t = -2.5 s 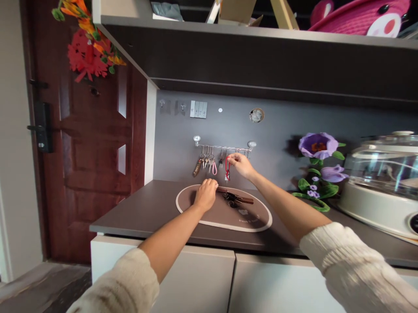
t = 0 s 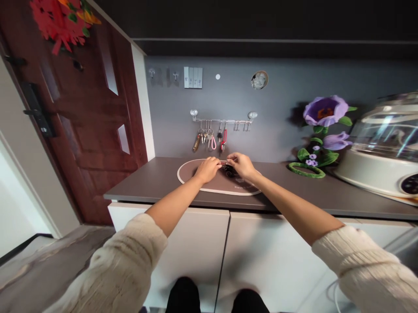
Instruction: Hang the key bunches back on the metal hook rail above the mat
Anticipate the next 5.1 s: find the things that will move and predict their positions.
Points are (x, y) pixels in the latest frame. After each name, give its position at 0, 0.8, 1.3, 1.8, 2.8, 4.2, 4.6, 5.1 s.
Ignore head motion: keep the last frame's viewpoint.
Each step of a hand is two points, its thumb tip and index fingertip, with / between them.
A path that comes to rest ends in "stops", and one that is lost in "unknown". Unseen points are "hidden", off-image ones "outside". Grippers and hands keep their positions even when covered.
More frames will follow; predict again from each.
small black-headed key bunch: (228, 169) (227, 169) (228, 170) (228, 169) (226, 167) (232, 149) (236, 137) (235, 135)
left hand: (220, 165)/(220, 167) (222, 172)/(224, 170) (225, 177)/(225, 171) (228, 175)/(225, 172) (223, 165)/(223, 167) stops
right hand: (228, 160)/(227, 159) (231, 174)/(226, 174) (232, 168)/(229, 172) (230, 165)/(229, 170) (229, 166)/(227, 169) (235, 145)/(235, 148) (237, 132)/(238, 134) (238, 129)/(238, 129)

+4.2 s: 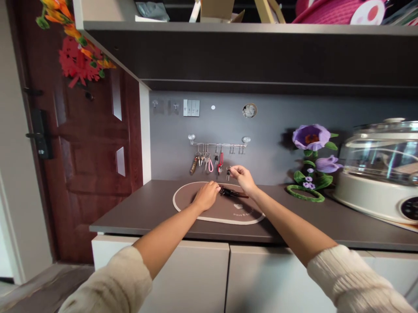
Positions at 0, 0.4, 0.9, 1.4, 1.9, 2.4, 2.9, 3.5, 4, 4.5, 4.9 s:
small black-headed key bunch: (228, 173) (231, 160) stops
black keys with brown leather strap: (234, 193) (234, 193) (234, 193) (234, 193) (234, 193) (234, 193) (227, 193) (223, 189) stops
right hand: (230, 168)/(231, 171) (232, 156)/(233, 157) (232, 152)/(232, 152) (232, 155)/(232, 155) (230, 159)/(230, 159) (230, 169)/(229, 169) (225, 195)/(221, 194) (223, 190)/(222, 191) (224, 189)/(224, 190) (223, 185)/(224, 187) (221, 186)/(223, 188)

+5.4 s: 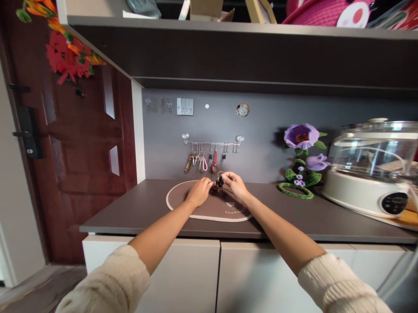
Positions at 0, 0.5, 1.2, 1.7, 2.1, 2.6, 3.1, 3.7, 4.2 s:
black keys with brown leather strap: (219, 183) (225, 173) (229, 161) (228, 161) (228, 163) stops
right hand: (223, 175)/(223, 179) (228, 161)/(230, 165) (232, 151)/(232, 153) (231, 151)/(232, 153) (230, 154)/(231, 156) (230, 156)/(229, 157) (232, 158)/(232, 157) (218, 189)/(216, 186) (214, 191)/(212, 191)

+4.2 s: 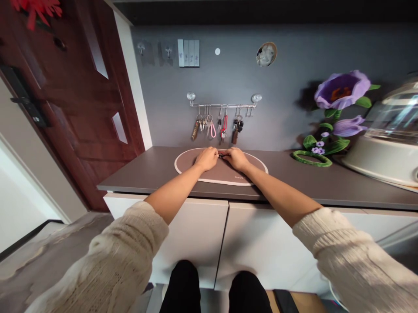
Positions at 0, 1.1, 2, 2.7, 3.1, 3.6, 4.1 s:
black and silver key bunch: (221, 156) (221, 154) (219, 153) (224, 150) (232, 141) (249, 128) (247, 125)
right hand: (224, 158)/(222, 158) (228, 147)/(224, 146) (222, 150)/(222, 151) (227, 145)/(228, 147) (236, 136)/(235, 140) (250, 119)/(251, 124) (249, 120)/(250, 119)

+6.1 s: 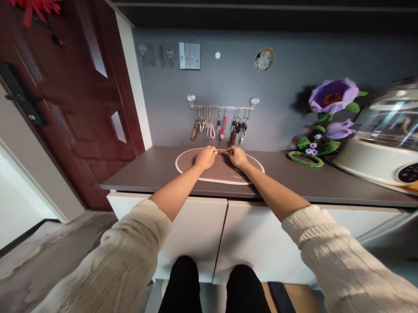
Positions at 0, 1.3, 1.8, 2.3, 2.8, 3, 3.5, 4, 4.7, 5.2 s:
key with red tag: (222, 152) (222, 153) (219, 153) (217, 156) (217, 156) (216, 156) (216, 155) (219, 154) (230, 144) (251, 131)
right hand: (227, 153)/(226, 152) (230, 157)/(228, 157) (223, 152)/(220, 155) (225, 150)/(222, 154) (220, 152)/(217, 152) (219, 152)/(216, 151) (217, 149)/(218, 151) (220, 147)/(220, 149) (233, 140)/(233, 143) (250, 127)/(251, 131)

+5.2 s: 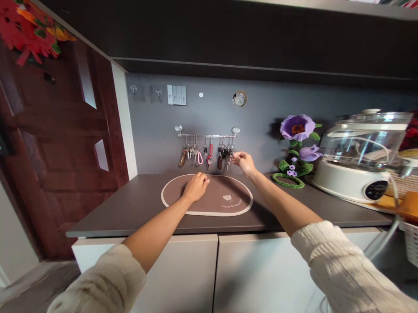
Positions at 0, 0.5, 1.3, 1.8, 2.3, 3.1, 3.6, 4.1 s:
key with red tag: (233, 160) (234, 149) (234, 150) (232, 152) (232, 152) (232, 152) (234, 152) (228, 150)
key bunch with tan fob: (183, 157) (183, 157) (183, 157) (183, 157) (183, 157) (183, 157) (186, 152) (189, 149)
left hand: (208, 180)/(207, 183) (208, 179)/(207, 183) (207, 179)/(207, 182) (207, 181)/(208, 178) (202, 189)/(190, 159) (196, 187)/(185, 163) (196, 155)/(184, 148) (202, 149)/(191, 148)
right hand: (232, 153)/(234, 157) (237, 146)/(236, 146) (235, 149)/(234, 148) (239, 151)/(239, 147) (222, 187)/(232, 160) (225, 191)/(228, 167) (222, 155)/(235, 149) (212, 149)/(228, 145)

